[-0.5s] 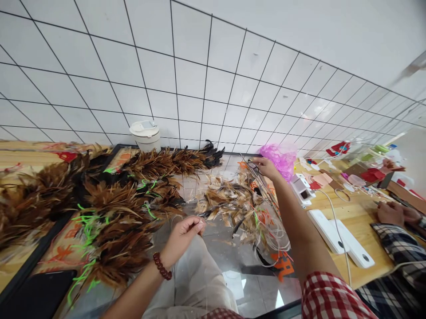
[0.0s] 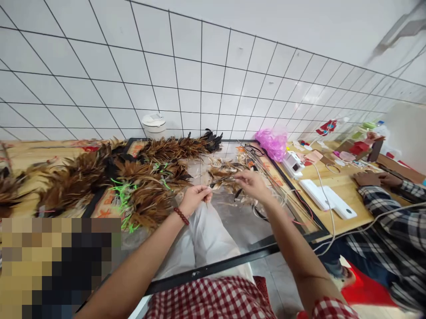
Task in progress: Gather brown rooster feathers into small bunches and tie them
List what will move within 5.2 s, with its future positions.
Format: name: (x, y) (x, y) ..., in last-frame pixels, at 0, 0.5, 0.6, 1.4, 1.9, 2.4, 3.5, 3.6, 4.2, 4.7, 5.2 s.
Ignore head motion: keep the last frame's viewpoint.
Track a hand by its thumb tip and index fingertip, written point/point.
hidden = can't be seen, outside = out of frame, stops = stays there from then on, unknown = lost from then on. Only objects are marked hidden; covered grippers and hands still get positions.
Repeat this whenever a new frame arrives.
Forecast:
left hand: (213, 189)/(211, 194) (218, 197)/(214, 196) (216, 196)/(214, 193) (214, 194)/(213, 197) (209, 190)/(209, 191) (205, 187)/(205, 188) (208, 191)/(208, 189) (208, 192)/(208, 189) (211, 194)/(211, 194) (213, 196)/(214, 196) (217, 200)/(213, 202)
right hand: (237, 180)/(233, 178) (219, 190)/(217, 192) (222, 188)/(220, 190) (230, 205)/(230, 207) (224, 195)/(221, 197) (213, 186)/(215, 189) (205, 192)/(209, 197) (205, 192)/(210, 198) (209, 191)/(210, 192) (209, 193)/(210, 195) (216, 190)/(211, 188)

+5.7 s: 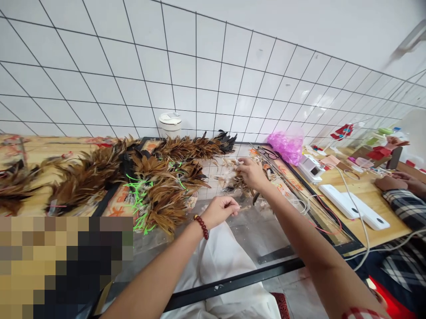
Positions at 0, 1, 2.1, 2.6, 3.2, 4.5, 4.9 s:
small bunch of brown feathers: (236, 208) (229, 192) (225, 196) (225, 198) (230, 202) (224, 192) (225, 195)
left hand: (241, 207)/(239, 210) (233, 189)/(229, 193) (230, 191)/(228, 190) (231, 192)/(231, 193) (238, 195)/(236, 201) (226, 187)/(224, 188) (228, 188)/(227, 188)
right hand: (242, 173)/(236, 172) (240, 177)/(243, 178) (231, 209)/(227, 211) (231, 213)/(229, 217) (237, 194)/(232, 192) (232, 187)/(234, 190) (229, 195)/(233, 198)

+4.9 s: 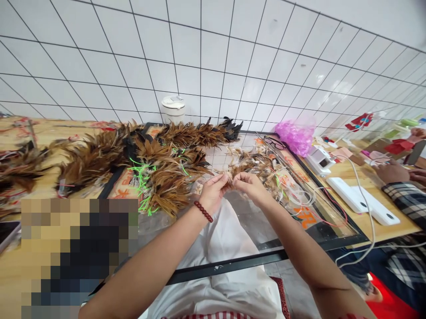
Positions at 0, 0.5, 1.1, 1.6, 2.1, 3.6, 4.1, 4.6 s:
small bunch of brown feathers: (227, 183) (232, 184) (235, 185) (235, 187) (236, 189) (233, 188) (228, 183) (228, 182)
left hand: (230, 176)/(230, 176) (237, 179)/(234, 184) (240, 181)/(237, 187) (241, 183)/(237, 189) (242, 186)/(239, 191) (237, 181)/(237, 186) (234, 178)/(233, 181) (235, 178)/(233, 181)
right hand: (232, 183)/(235, 186) (237, 174)/(236, 174) (238, 176)/(235, 174) (238, 177)/(236, 180) (240, 180)/(235, 182) (241, 155)/(240, 156) (261, 177)/(254, 180) (255, 175)/(252, 163)

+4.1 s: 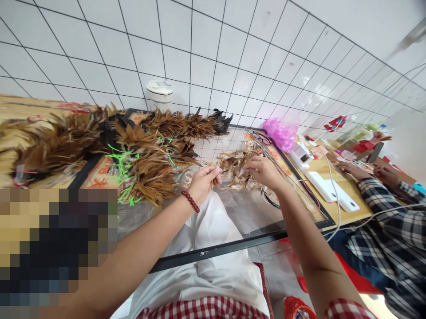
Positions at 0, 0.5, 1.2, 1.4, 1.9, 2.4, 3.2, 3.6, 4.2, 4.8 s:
left hand: (223, 169)/(221, 172) (223, 169)/(221, 173) (224, 170)/(222, 173) (226, 172)/(225, 174) (218, 165)/(216, 167) (216, 164)/(213, 166) (223, 168)/(221, 169) (227, 172)/(226, 172) (220, 167)/(218, 171) (222, 168)/(219, 171)
right hand: (248, 170)/(242, 172) (242, 167)/(240, 156) (235, 169)/(240, 164) (225, 175)/(233, 171) (248, 163)/(252, 158) (242, 171)/(236, 170) (227, 178)/(230, 182) (222, 184)/(228, 187) (236, 170)/(237, 173) (222, 182)/(225, 185)

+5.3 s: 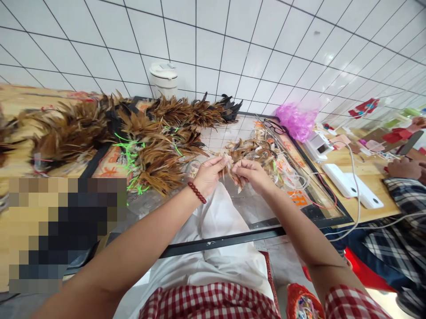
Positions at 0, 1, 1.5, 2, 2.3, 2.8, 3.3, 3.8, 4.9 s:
small bunch of brown feathers: (228, 168) (227, 175) (224, 175) (218, 169) (219, 168) (225, 166) (236, 155) (241, 129) (238, 124)
left hand: (230, 159)/(229, 160) (237, 165)/(234, 173) (237, 165)/(235, 172) (224, 156)/(222, 159) (224, 156)/(223, 160) (229, 155)/(229, 157) (243, 142)/(242, 149) (248, 113)/(245, 118) (249, 109)/(244, 116)
right hand: (231, 170)/(234, 174) (235, 164)/(232, 166) (240, 160)/(240, 165) (254, 172)/(252, 176) (255, 155)/(249, 153) (253, 150)/(250, 152) (246, 141)/(243, 145) (249, 114)/(250, 115) (244, 126)/(240, 127)

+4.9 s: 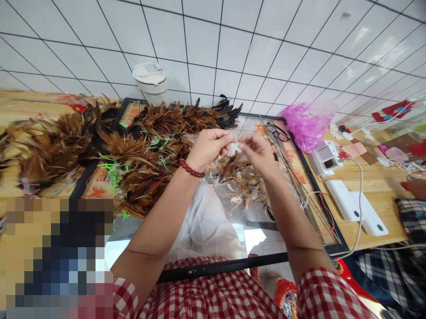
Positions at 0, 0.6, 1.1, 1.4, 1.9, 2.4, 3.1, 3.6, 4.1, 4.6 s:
small bunch of brown feathers: (228, 148) (206, 130) (205, 129) (202, 131) (205, 132) (205, 131) (204, 131) (205, 132) (204, 131) (212, 135)
pile of loose tan feathers: (242, 178) (248, 166) (246, 162) (251, 163) (252, 160) (252, 159) (250, 159) (251, 159) (246, 162) (246, 162)
left hand: (240, 135)/(235, 142) (219, 113)/(217, 122) (219, 110)/(218, 121) (215, 110)/(216, 120) (218, 111)/(216, 123) (218, 111)/(217, 123) (217, 110)/(215, 122) (219, 112)/(217, 123) (218, 112)/(216, 123) (224, 122)/(221, 128)
right hand: (236, 148)/(233, 147) (239, 180)/(234, 177) (249, 173)/(243, 172) (209, 175)/(205, 162) (238, 186)/(228, 185) (223, 183)/(209, 179) (235, 162)/(226, 160) (230, 170)/(225, 169) (225, 146)/(227, 145) (235, 138)/(233, 142)

